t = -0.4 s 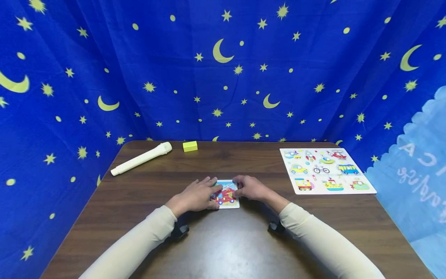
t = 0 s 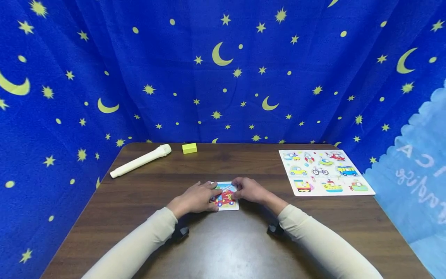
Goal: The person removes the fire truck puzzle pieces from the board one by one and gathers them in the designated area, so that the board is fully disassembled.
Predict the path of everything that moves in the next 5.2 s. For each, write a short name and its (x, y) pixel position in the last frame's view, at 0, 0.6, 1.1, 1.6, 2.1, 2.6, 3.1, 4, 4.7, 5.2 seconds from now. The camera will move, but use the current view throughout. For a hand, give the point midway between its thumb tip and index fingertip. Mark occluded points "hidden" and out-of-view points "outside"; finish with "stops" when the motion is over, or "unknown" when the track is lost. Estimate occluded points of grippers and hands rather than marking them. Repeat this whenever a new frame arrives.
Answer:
light blue corner puzzle piece with red tab: (231, 188) (231, 188) (231, 188) (231, 188) (231, 187) (231, 187) (230, 186) (238, 180) (277, 181) hidden
right hand: (230, 192) (231, 192) (230, 191) (231, 191) (231, 192) (231, 191) (228, 189) (239, 179) (276, 180) (257, 179)

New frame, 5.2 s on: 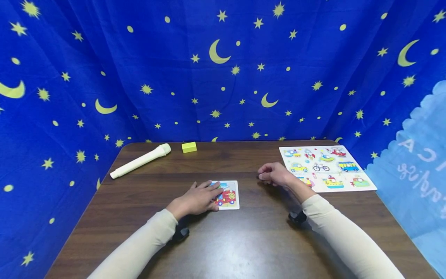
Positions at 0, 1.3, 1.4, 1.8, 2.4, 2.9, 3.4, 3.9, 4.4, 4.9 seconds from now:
red and yellow edge puzzle piece: (231, 195) (231, 195) (232, 195) (232, 194) (268, 188) (279, 189) stops
right hand: (257, 177) (231, 196) (231, 196) (232, 195) (270, 190) (280, 191) (277, 187) (235, 199) (232, 205) (233, 205)

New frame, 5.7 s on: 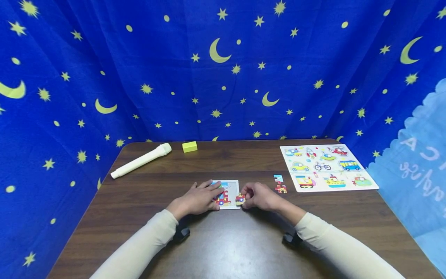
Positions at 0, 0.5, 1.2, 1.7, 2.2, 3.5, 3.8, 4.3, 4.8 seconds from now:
corner puzzle piece with rear wheel: (240, 200) (283, 199) stops
blue and green edge puzzle piece: (224, 184) (224, 184) (224, 184) (224, 184) (223, 186) (224, 186) (224, 184) (240, 178) (266, 177)
right hand: (243, 203) (284, 203) (272, 189) (230, 186) (225, 190) (225, 189) (223, 188) (241, 181) (267, 179)

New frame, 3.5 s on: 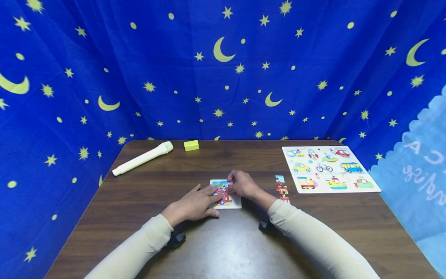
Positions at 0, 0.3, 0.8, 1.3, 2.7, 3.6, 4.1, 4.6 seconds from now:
blue and green edge puzzle piece: (225, 185) (225, 184) (241, 178) (268, 177) stops
right hand: (226, 188) (225, 187) (242, 181) (269, 179) (225, 197) (225, 195) (225, 194) (233, 189)

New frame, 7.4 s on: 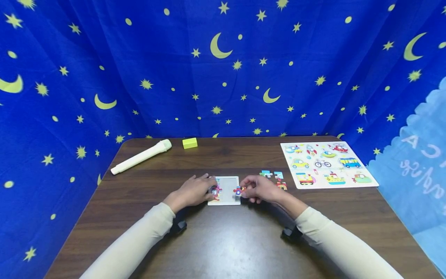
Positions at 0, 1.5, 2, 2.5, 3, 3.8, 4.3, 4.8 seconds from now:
red edge puzzle piece with front wheel: (240, 191) hidden hidden hidden hidden (270, 196) stops
blue and green corner puzzle piece: (215, 182) (215, 182) (215, 182) (214, 182) (214, 182) (252, 173) stops
left hand: (214, 192) (215, 196) (215, 207) (215, 206) (215, 206) (215, 206) (213, 197) (214, 188)
right hand: (240, 193) (222, 185) (219, 189) (218, 188) (218, 187) (254, 176) (246, 170) (220, 189)

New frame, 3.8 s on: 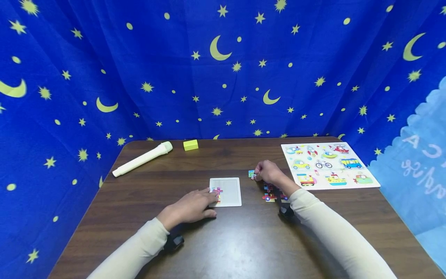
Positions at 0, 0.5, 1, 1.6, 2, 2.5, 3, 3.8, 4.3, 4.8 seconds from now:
pink and white edge puzzle piece: (218, 191) (218, 191) (218, 191) (217, 192) (217, 191) (217, 189) (249, 180) (254, 184) stops
left hand: (216, 208) (214, 198) (215, 190) (215, 190) (215, 190) (215, 190) (215, 190) (215, 190) (216, 190) (218, 195)
right hand: (255, 177) (246, 172) (221, 190) (219, 194) (219, 193) (219, 192) (249, 181) (252, 182) (220, 197) (219, 201)

